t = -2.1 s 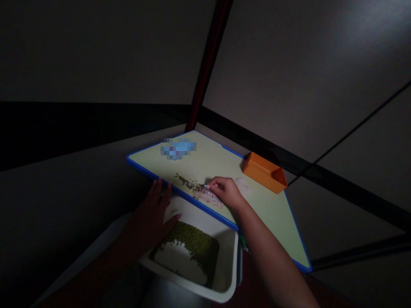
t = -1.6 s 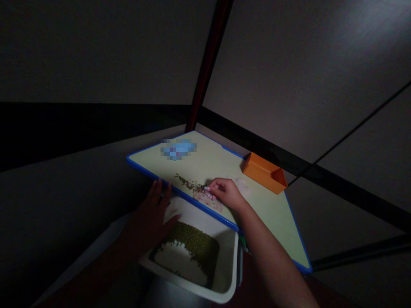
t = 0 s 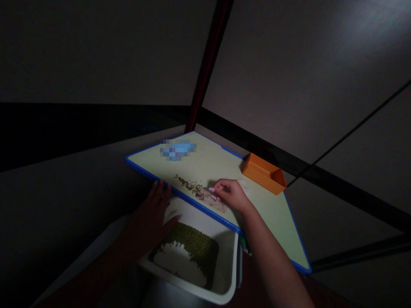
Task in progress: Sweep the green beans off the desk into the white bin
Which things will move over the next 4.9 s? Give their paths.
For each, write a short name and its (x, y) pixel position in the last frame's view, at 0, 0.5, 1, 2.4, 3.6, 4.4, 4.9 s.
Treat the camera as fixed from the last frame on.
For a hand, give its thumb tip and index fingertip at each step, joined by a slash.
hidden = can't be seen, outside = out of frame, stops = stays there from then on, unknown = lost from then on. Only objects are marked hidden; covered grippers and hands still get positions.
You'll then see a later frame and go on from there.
translucent pink protractor: (214, 201) (217, 191) (215, 198) (216, 202) (215, 199) (217, 195) (218, 196)
right hand: (211, 190)/(213, 194) (220, 180)/(222, 187) (213, 187)/(216, 192) (212, 193)/(217, 197) (213, 188)/(217, 193) (217, 185)/(221, 190) (218, 186)/(222, 190)

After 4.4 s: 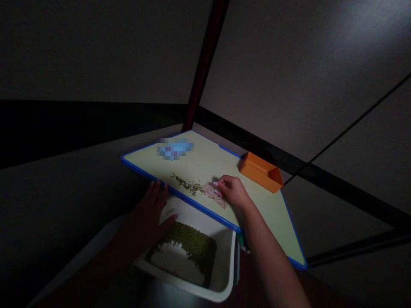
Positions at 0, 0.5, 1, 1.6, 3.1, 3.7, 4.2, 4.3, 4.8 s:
right hand: (215, 184)/(218, 189) (215, 185)/(219, 190) (212, 189)/(217, 193) (215, 191)/(220, 194) (213, 186)/(218, 191) (212, 192)/(217, 195) (209, 191)/(214, 195) stops

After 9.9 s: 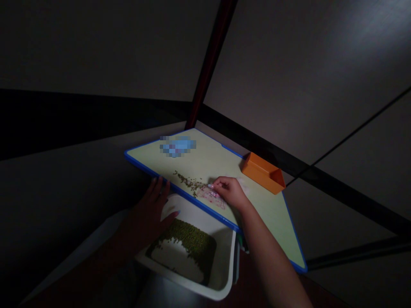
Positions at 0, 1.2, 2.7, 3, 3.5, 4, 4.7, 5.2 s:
right hand: (210, 187)/(213, 191) (210, 188)/(212, 192) (212, 185)/(216, 190) (208, 185)/(213, 190) (208, 188)/(210, 192) (206, 183)/(208, 188) (207, 186)/(209, 190) (201, 186)/(205, 190)

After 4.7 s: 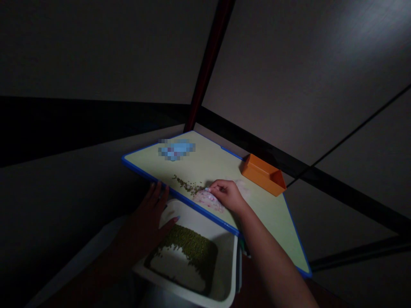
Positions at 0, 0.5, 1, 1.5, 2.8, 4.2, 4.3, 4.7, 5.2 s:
translucent pink protractor: (209, 199) (205, 201) (210, 204) (206, 197) (212, 197) (216, 195) (217, 196) (217, 196) (214, 198)
left hand: (176, 218)/(168, 188) (174, 219)/(167, 188) (174, 220)/(168, 188) (175, 224)/(172, 191) (172, 227)/(171, 193) (173, 226)/(171, 193) unknown
right hand: (207, 190)/(210, 194) (201, 190)/(205, 194) (207, 193)/(210, 198) (203, 188)/(206, 193) (211, 188)/(214, 193) (215, 186)/(219, 191) (214, 187)/(218, 192) stops

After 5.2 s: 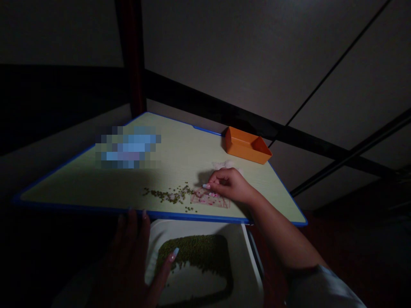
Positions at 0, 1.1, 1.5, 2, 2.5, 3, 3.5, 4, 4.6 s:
translucent pink protractor: (210, 198) (213, 204) (214, 200) (212, 201) (206, 200) (205, 206) (206, 195) (203, 201) (207, 203)
right hand: (205, 188)/(211, 191) (207, 197)/(212, 197) (208, 193)/(214, 193) (207, 193)/(212, 194) (203, 191)/(208, 193) (201, 197)/(206, 198) (201, 185)/(206, 188) (198, 191)/(203, 193) (202, 192)/(207, 195)

